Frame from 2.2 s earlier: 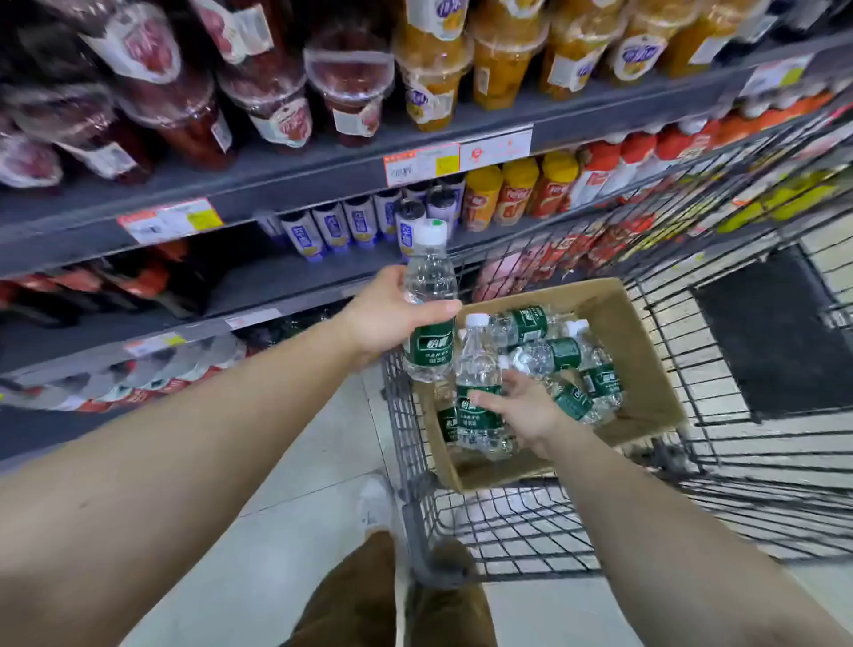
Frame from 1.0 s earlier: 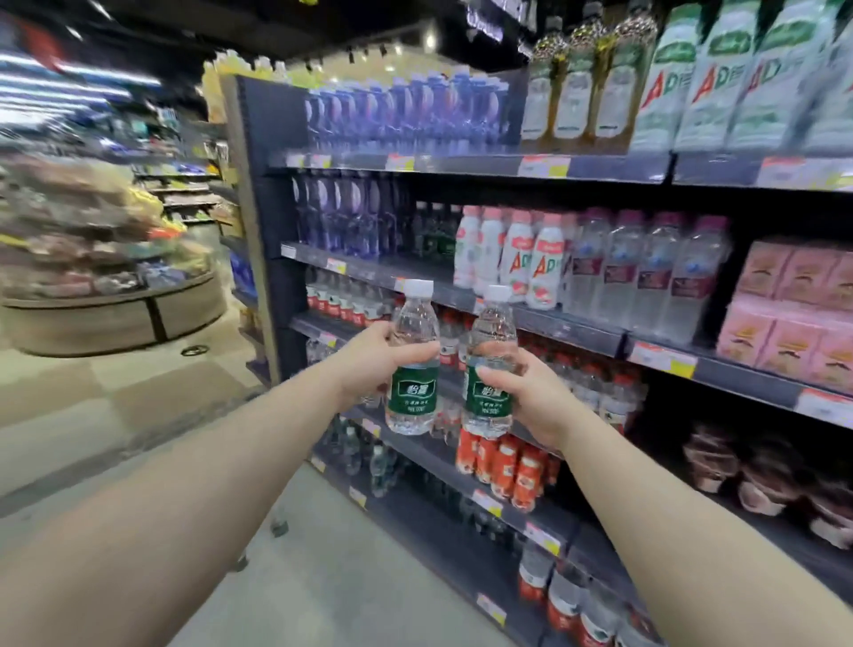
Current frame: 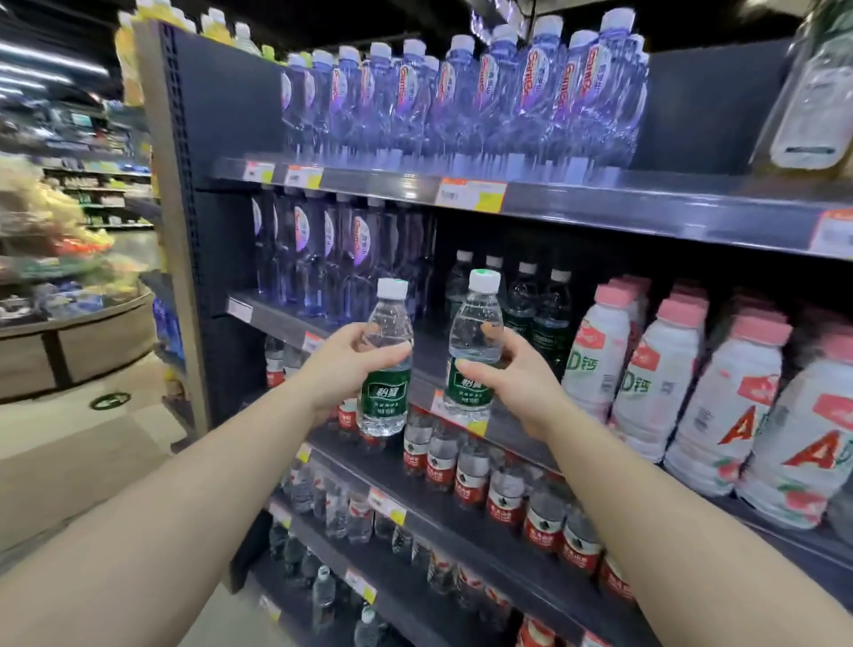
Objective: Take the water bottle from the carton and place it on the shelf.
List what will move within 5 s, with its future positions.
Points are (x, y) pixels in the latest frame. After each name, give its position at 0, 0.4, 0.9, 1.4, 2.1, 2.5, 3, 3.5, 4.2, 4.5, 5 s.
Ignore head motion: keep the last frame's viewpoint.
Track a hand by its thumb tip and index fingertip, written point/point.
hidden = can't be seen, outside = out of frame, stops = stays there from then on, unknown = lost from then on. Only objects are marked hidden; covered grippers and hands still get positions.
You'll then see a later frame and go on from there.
small green-label water bottle: (386, 360) (365, 306) (362, 298) (363, 293) (365, 293) (433, 313) (478, 310) stops
small green-label water bottle: (473, 350) (448, 312) (441, 313) (444, 307) (446, 302) stops
left hand: (412, 344)/(387, 331) (377, 294)/(375, 290) (368, 287)/(377, 287) (370, 282)/(382, 286) (375, 286)/(383, 286) (436, 315)/(435, 294) (413, 329)/(416, 311) (414, 336)/(424, 318) (407, 332)/(417, 315) (417, 329)/(423, 313) (632, 525)/(629, 448)
right hand: (462, 359)/(478, 327) (427, 310)/(469, 296) (416, 329)/(456, 313) (421, 336)/(455, 323) (430, 320)/(465, 310) (418, 339)/(446, 321) (460, 332)/(487, 321) (462, 332)/(491, 323) (457, 333)/(493, 323) (465, 333)/(499, 331) (729, 592)/(813, 561)

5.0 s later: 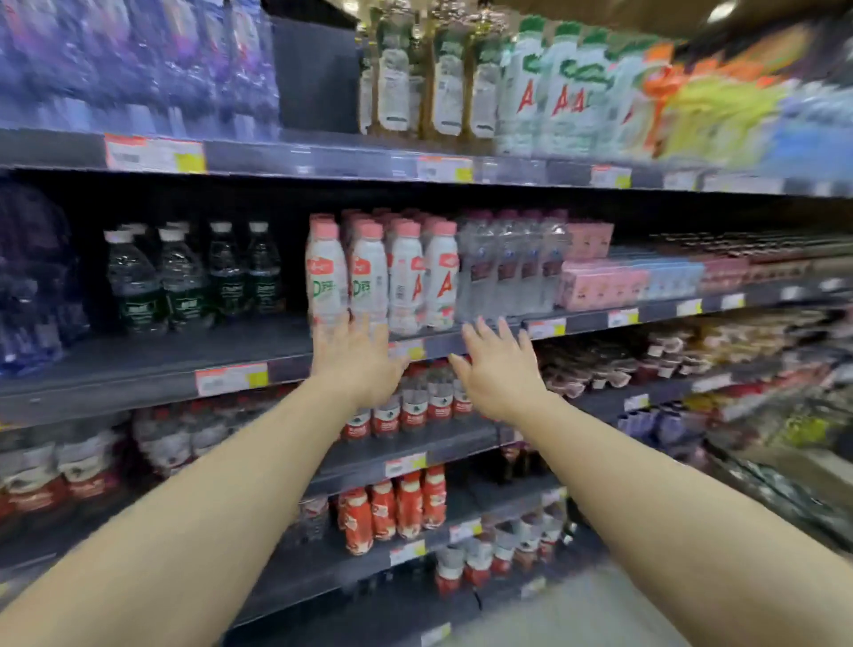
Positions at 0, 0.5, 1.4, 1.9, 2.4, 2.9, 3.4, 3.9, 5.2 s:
small green-label water bottle: hidden hidden (750, 468) (750, 468) (750, 468) (751, 470) (766, 467) (776, 462) (545, 478)
small green-label water bottle: hidden hidden (780, 481) (780, 481) (780, 481) (781, 477) (782, 473) (804, 458) (637, 416)
left hand: (407, 351)/(383, 319) (773, 393)/(742, 358) outside/(823, 359) (800, 402)/(769, 385) (769, 464)/(735, 447) (773, 477)/(745, 466) (786, 461)/(760, 471) (795, 457)/(760, 459) (602, 437)/(505, 472)
right hand: (452, 349)/(465, 321) (827, 406)/(843, 386) outside (834, 411)/(827, 396) (786, 459)/(762, 450) (763, 473)/(747, 460) (790, 486)/(759, 465) (806, 466)/(778, 461) (593, 432)/(505, 414)

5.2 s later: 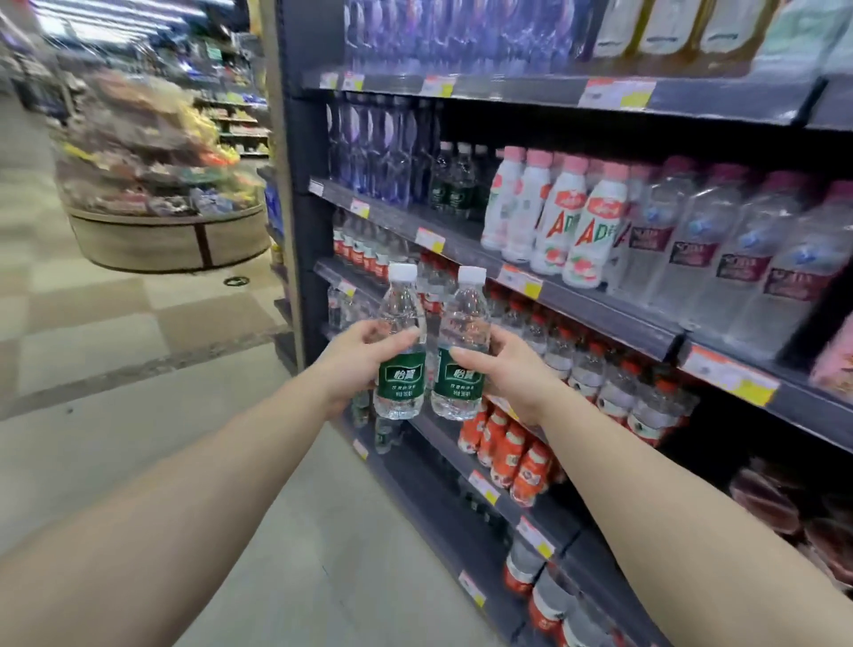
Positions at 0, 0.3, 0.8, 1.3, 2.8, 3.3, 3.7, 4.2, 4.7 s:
small green-label water bottle: (401, 344) (384, 257) (399, 167) (410, 168) (460, 183) (501, 196) stops
small green-label water bottle: (461, 344) (440, 251) (451, 178) (471, 192) (481, 184) stops
left hand: (420, 327)/(398, 326) (394, 234)/(382, 252) (401, 152)/(406, 173) (412, 155)/(420, 168) (446, 178)/(454, 175) (429, 185)/(436, 181) (429, 190)/(436, 186) (430, 198)/(436, 190) (430, 255)/(450, 239)
right hand: (448, 345)/(464, 323) (426, 256)/(434, 251) (439, 179)/(469, 169) (460, 191)/(495, 187) (448, 201)/(477, 188) (484, 209)/(511, 204) (484, 210)/(511, 203) (459, 202)/(487, 197) (448, 262)/(485, 253)

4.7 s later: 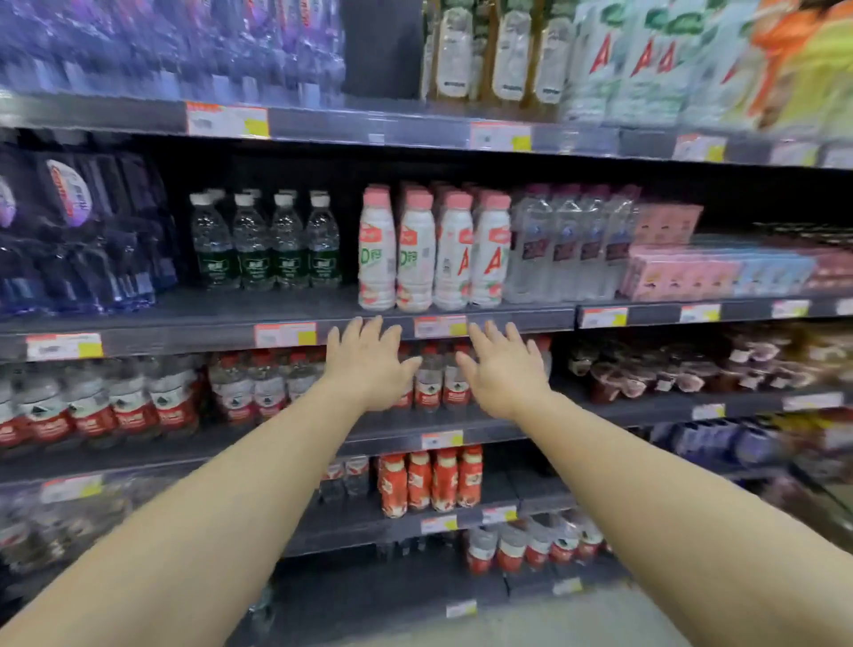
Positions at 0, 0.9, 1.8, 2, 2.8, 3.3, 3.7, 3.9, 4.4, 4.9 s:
small green-label water bottle: hidden hidden (852, 528) (852, 528) (852, 528) outside outside outside outside outside
left hand: (418, 353)/(394, 322) outside outside outside outside/(842, 486) outside/(834, 505) outside outside outside outside
right hand: (459, 349)/(472, 318) outside outside outside outside outside outside outside outside outside

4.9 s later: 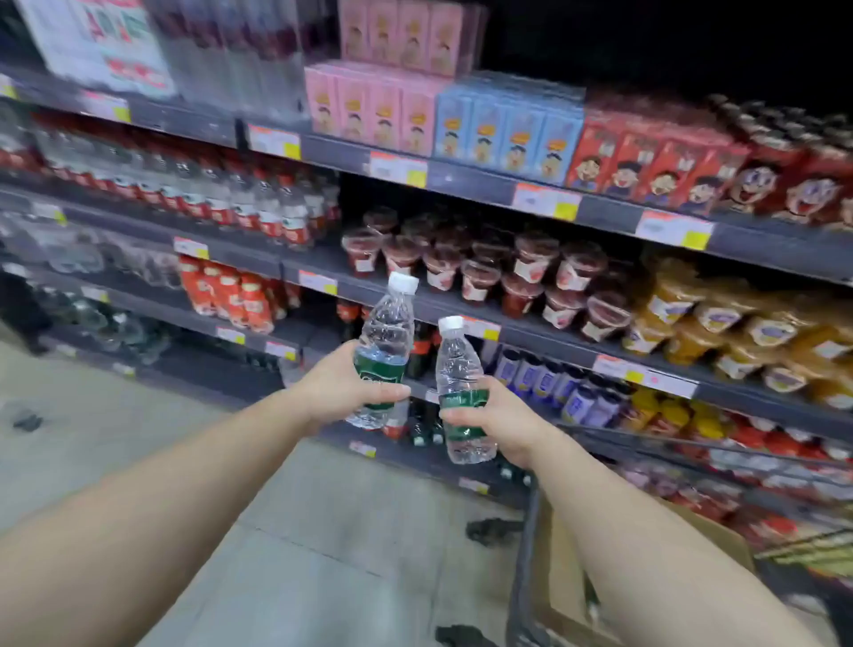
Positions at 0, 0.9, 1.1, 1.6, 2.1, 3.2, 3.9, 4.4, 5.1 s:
small green-label water bottle: (382, 352) outside outside outside outside outside stops
small green-label water bottle: (462, 392) outside outside outside outside outside outside stops
left hand: (416, 400)/(398, 365) outside outside outside outside outside outside outside outside
right hand: (440, 421)/(455, 389) outside outside outside outside outside outside outside outside

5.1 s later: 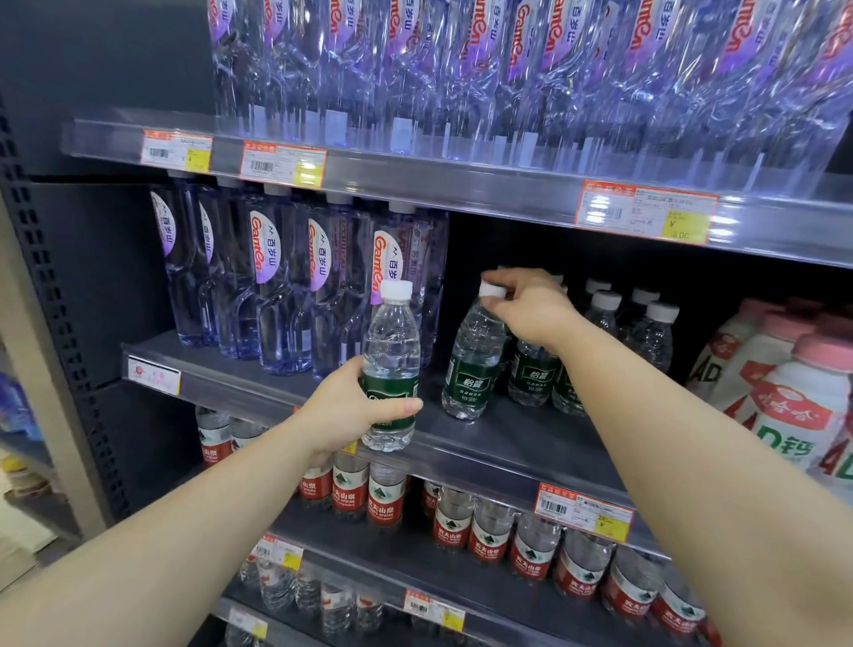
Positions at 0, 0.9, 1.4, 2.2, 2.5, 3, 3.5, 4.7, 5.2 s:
small green-label water bottle: (392, 367) (395, 373) (432, 363) (540, 369) (540, 369) (534, 365) (537, 365) hidden hidden
left hand: (420, 401)/(392, 367) (436, 410)/(387, 364) (465, 404)/(429, 362) (481, 406)/(463, 379) (476, 400)/(456, 377) (472, 401)/(453, 377) (526, 425)/(499, 396) unknown
right hand: (484, 295)/(482, 268) (481, 300)/(485, 274) (483, 291)/(492, 272) (545, 322)/(555, 309) (543, 337)/(564, 312) (520, 366)/(556, 322) (589, 452)/(616, 412) unknown

